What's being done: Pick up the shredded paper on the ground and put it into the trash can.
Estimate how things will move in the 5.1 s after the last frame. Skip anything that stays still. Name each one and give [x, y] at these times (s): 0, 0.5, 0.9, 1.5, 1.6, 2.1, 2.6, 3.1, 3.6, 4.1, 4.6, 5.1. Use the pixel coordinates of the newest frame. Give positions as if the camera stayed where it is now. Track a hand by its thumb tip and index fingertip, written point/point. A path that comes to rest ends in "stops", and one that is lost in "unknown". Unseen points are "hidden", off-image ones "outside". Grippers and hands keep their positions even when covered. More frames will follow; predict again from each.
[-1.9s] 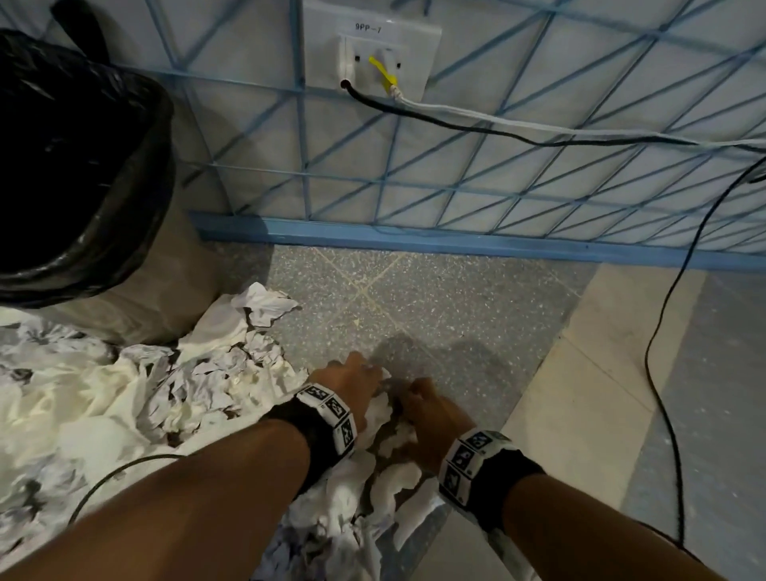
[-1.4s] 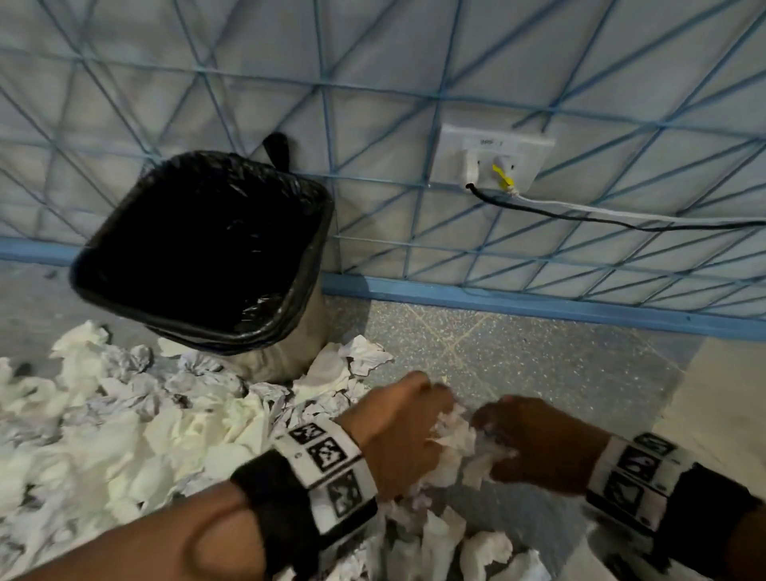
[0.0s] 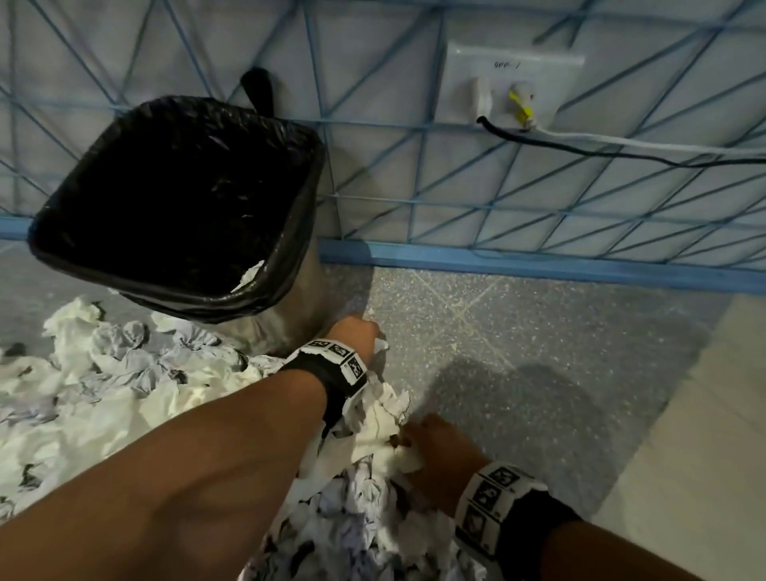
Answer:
crumpled white paper wad: [376, 340] [271, 235] [101, 201] hidden hidden hidden hidden hidden hidden hidden hidden hidden
bunch of white paper scraps: [397, 450] [389, 321] [129, 204] hidden hidden hidden hidden hidden hidden hidden hidden hidden
crumpled white paper wad: hidden hidden hidden [389, 369] [404, 402] [407, 379] [52, 80] hidden hidden hidden hidden hidden
bunch of white paper scraps: hidden hidden hidden [455, 506] [429, 509] [446, 493] [206, 142] [238, 261] [238, 261] [238, 261] hidden hidden
crumpled white paper scrap: hidden hidden hidden hidden hidden hidden hidden hidden [415, 459] [342, 347] [129, 183] hidden
crumpled white paper wad: hidden hidden hidden hidden hidden hidden hidden hidden [440, 523] [448, 428] [241, 183] [243, 248]
left hand: [376, 344]/[370, 336] [270, 250]/[291, 228] [89, 99]/[64, 48] [403, 410]/[397, 352] [408, 436]/[404, 377] [404, 394]/[411, 360] [90, 102]/[62, 31] [361, 390]/[367, 339] [393, 462]/[405, 440] [377, 371]/[387, 350] [145, 143]/[138, 113] [349, 387]/[347, 372]
right hand: [402, 470]/[393, 439] [390, 344]/[380, 307] [162, 184]/[172, 90] [448, 557]/[447, 463] [427, 549]/[426, 473] [450, 491]/[445, 490] [132, 110]/[155, 74] [428, 476]/[421, 394] [442, 542]/[430, 533] [416, 456]/[429, 458] [163, 192]/[180, 155] [376, 479]/[387, 405]

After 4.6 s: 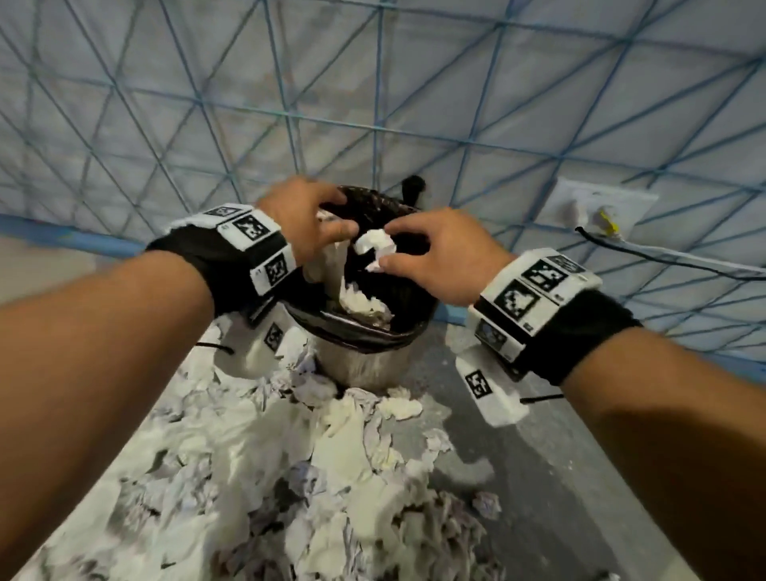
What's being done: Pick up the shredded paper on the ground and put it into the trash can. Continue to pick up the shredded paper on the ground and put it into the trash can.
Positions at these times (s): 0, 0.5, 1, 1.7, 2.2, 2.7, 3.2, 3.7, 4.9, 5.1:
crumpled white paper wad: [375, 248] [366, 297] [366, 297] [366, 297] hidden hidden hidden hidden hidden hidden
crumpled white paper wad: hidden hidden [415, 419] [333, 193] hidden hidden hidden hidden hidden hidden
bunch of white paper scraps: hidden hidden [445, 523] [412, 204] hidden hidden hidden hidden hidden hidden
crumpled white paper scrap: hidden hidden hidden hidden hidden [430, 495] [452, 472] [343, 193] hidden hidden
bunch of white paper scraps: hidden hidden hidden hidden hidden outside outside [344, 257] [374, 307] [374, 307]
torn white paper piece: hidden hidden hidden hidden hidden hidden hidden hidden [411, 540] [416, 558]
crumpled white paper wad: hidden hidden hidden hidden hidden hidden hidden hidden [463, 566] [487, 558]
left hand: [354, 223]/[343, 200] [463, 421]/[455, 409] [413, 423]/[415, 409] [351, 212]/[347, 182] [488, 355]/[473, 341] [431, 510]/[437, 462] [453, 477]/[463, 458] [351, 198]/[347, 166] [403, 543]/[417, 534] [414, 569]/[429, 554]
right hand: [377, 259]/[380, 234] [470, 510]/[472, 446] [451, 539]/[441, 504] [394, 229]/[413, 221] [527, 383]/[534, 362] outside outside [353, 256]/[374, 239] outside/[467, 555] outside/[481, 563]

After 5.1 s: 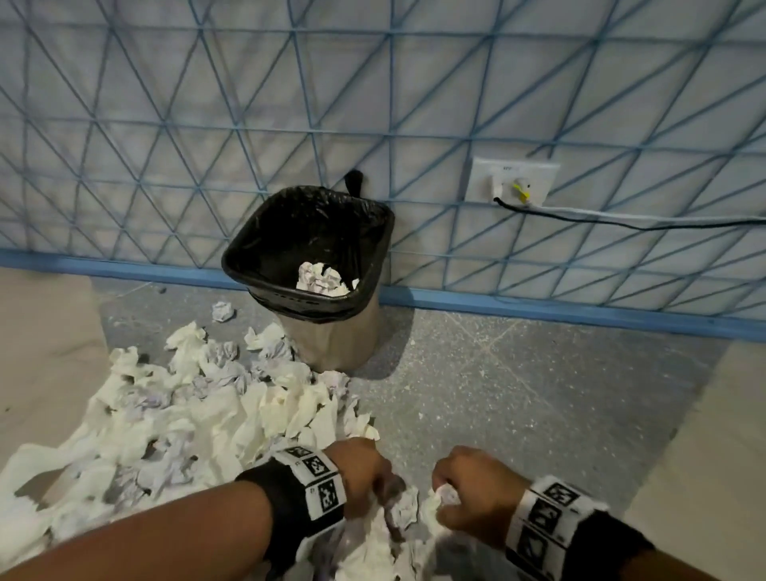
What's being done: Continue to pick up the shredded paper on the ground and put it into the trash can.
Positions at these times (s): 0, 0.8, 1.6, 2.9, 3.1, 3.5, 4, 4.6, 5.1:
torn white paper piece: [378, 501] [298, 211] [311, 262] hidden hidden hidden hidden hidden hidden
crumpled white paper wad: [445, 497] [317, 276] hidden hidden hidden hidden hidden hidden hidden
bunch of white paper scraps: hidden hidden [435, 556] [325, 275] [325, 275] [325, 275] hidden hidden hidden
crumpled cream paper strip: hidden hidden hidden hidden hidden outside outside [285, 261] [321, 225]
crumpled white paper wad: hidden hidden hidden hidden hidden outside outside [379, 274] [316, 274]
left hand: [367, 499]/[385, 490] [303, 250]/[311, 246] [414, 534]/[410, 504] [325, 268]/[321, 260] [351, 380]/[346, 371] outside/[376, 561] outside/[382, 570] [275, 250]/[283, 222] [308, 210]/[308, 188]
right hand: [435, 511]/[430, 491] [365, 243]/[366, 223] outside/[456, 535] [387, 347]/[385, 325] [420, 469]/[406, 428] outside/[431, 566] outside [342, 292]/[365, 249] [364, 262]/[364, 242]

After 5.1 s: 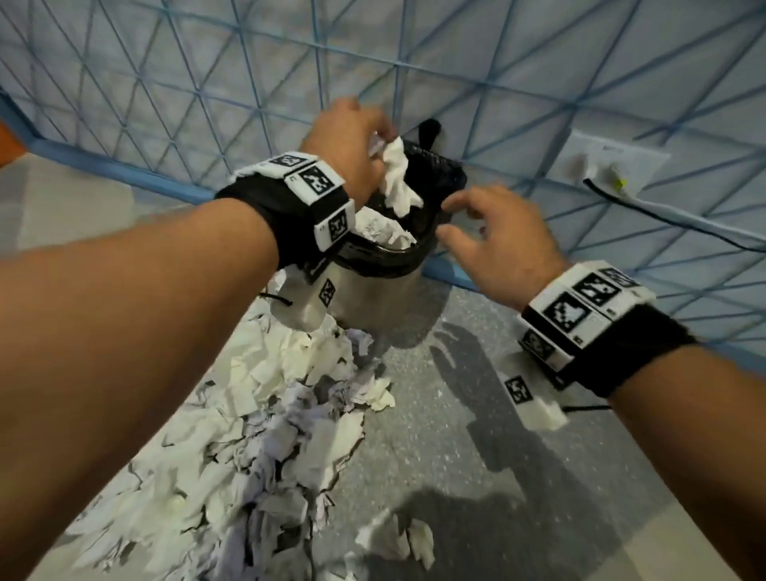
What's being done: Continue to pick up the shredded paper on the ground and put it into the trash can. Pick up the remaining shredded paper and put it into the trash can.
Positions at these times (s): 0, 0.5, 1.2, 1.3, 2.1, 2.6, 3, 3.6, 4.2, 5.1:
crumpled cream paper strip: [396, 177] [386, 249] hidden hidden hidden hidden hidden hidden hidden hidden
crumpled cream paper scrap: hidden outside outside outside [366, 229] hidden hidden hidden hidden hidden
crumpled white paper scrap: [395, 537] [395, 537] [380, 546] [390, 535] [395, 241] hidden hidden hidden hidden hidden
bunch of white paper scraps: hidden hidden hidden hidden hidden outside outside outside [382, 98] [338, 212]
crumpled white paper ball: hidden hidden hidden hidden hidden outside outside outside [478, 108] [397, 225]
left hand: [389, 157]/[392, 132] [401, 435]/[404, 406] outside outside [361, 186]/[359, 140] outside/[321, 531] outside outside [395, 103]/[396, 59] [232, 544]/[228, 488]
right hand: [440, 225]/[442, 205] outside/[416, 517] [381, 565]/[376, 540] [389, 560]/[383, 532] [427, 211]/[432, 184] outside/[419, 548] outside outside [469, 125]/[472, 83] [320, 503]/[301, 448]

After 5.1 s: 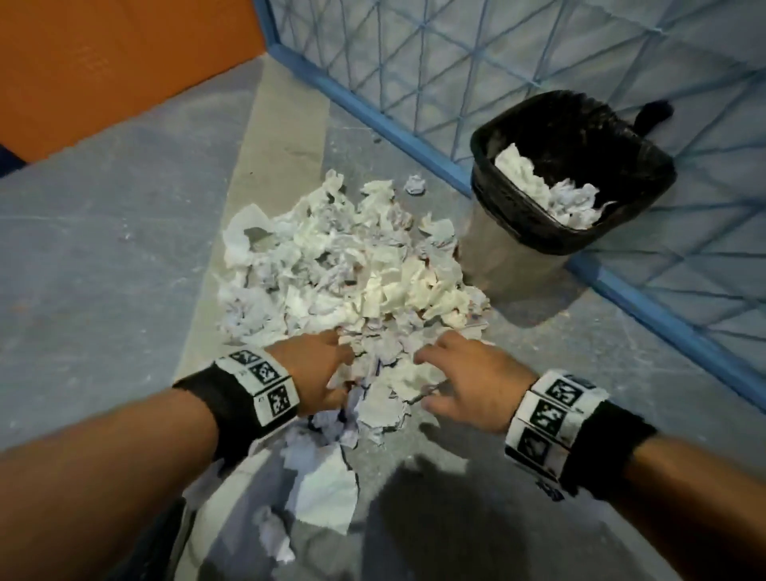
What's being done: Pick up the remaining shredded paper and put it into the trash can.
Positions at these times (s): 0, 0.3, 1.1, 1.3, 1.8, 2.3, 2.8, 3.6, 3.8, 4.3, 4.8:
large torn white paper piece: [323, 491] [323, 491] [352, 341] [485, 151] [546, 183] [546, 183] [546, 183] hidden hidden hidden hidden
crumpled white paper wad: hidden [347, 429] [449, 308] [594, 151] [575, 206] hidden hidden hidden hidden hidden hidden
bunch of white paper scraps: hidden hidden hidden hidden [347, 411] [345, 419] [375, 378] [540, 162] stops
small white paper scrap: hidden hidden hidden hidden hidden hidden hidden [277, 533] [277, 533] [327, 465] [352, 383]
torn cream paper piece: [393, 393] [393, 393] [393, 393] [393, 393] [393, 393] [393, 393] [393, 393] [393, 393] [393, 393] [393, 393] [411, 367]
left hand: [349, 394]/[352, 358] [332, 506]/[332, 437] [361, 339]/[377, 317] [509, 133]/[512, 93] [509, 209]/[518, 150] [354, 449]/[347, 415] [356, 389]/[357, 365] [410, 332]/[408, 306] [311, 490]/[313, 448] [316, 465]/[330, 430] [350, 370]/[350, 352]
right hand: [419, 399]/[414, 355] [352, 455]/[354, 412] [429, 319]/[426, 298] [581, 128]/[591, 113] [523, 267]/[522, 245] [355, 433]/[349, 403] [377, 381]/[381, 371] [461, 344]/[464, 313] [402, 478]/[403, 452] [417, 408]/[410, 368] [430, 372]/[427, 369]

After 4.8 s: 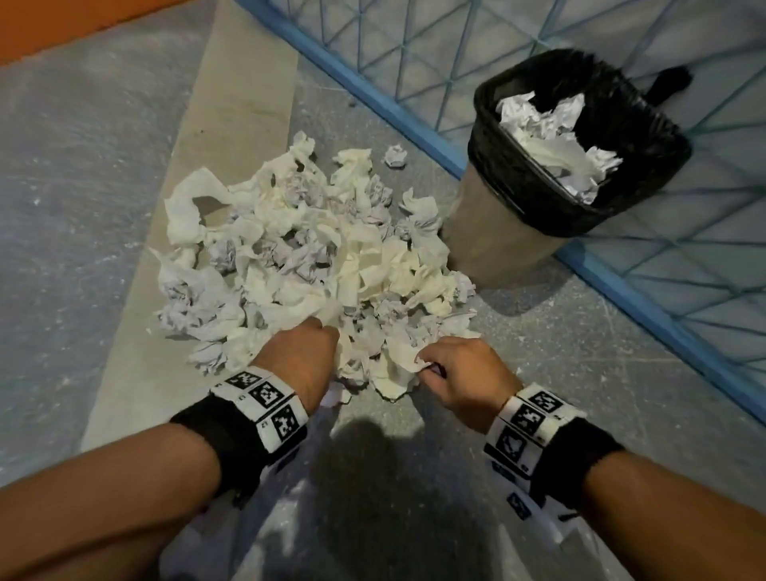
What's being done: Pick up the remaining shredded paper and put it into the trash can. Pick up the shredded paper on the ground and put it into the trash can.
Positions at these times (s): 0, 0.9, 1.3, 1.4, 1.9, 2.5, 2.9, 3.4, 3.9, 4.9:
small white paper scrap: [332, 386] [582, 33] hidden hidden hidden hidden hidden hidden hidden hidden
torn cream paper piece: [399, 363] [579, 146] [566, 150] [566, 150] [566, 150] hidden hidden hidden hidden hidden
crumpled white paper wad: hidden hidden hidden hidden [358, 353] [566, 44] [566, 102] [566, 102] [566, 102] hidden
bunch of white paper scraps: hidden hidden hidden hidden [387, 363] [646, 97] [618, 144] [618, 144] [618, 144] hidden
crumpled white paper scrap: hidden hidden hidden hidden hidden [410, 351] [410, 351] [407, 365] [441, 379] outside
crumpled white paper wad: hidden hidden hidden hidden hidden hidden hidden [427, 321] [440, 331] [684, 93]
left hand: [326, 368]/[326, 345] [547, 115]/[561, 98] [415, 125]/[411, 120] [374, 232]/[374, 220] [352, 383]/[363, 372] [594, 35]/outside [588, 46]/outside [395, 401]/[394, 363] [431, 426]/[444, 367] [589, 107]/[611, 72]
right hand: [420, 369]/[415, 365] [590, 158]/[606, 133] [434, 210]/[447, 202] [404, 307]/[412, 279] [387, 370]/[392, 356] [631, 122]/[638, 95] [633, 113]/[677, 38] [407, 340]/[418, 315] [434, 342]/[431, 318] [647, 105]/[670, 67]

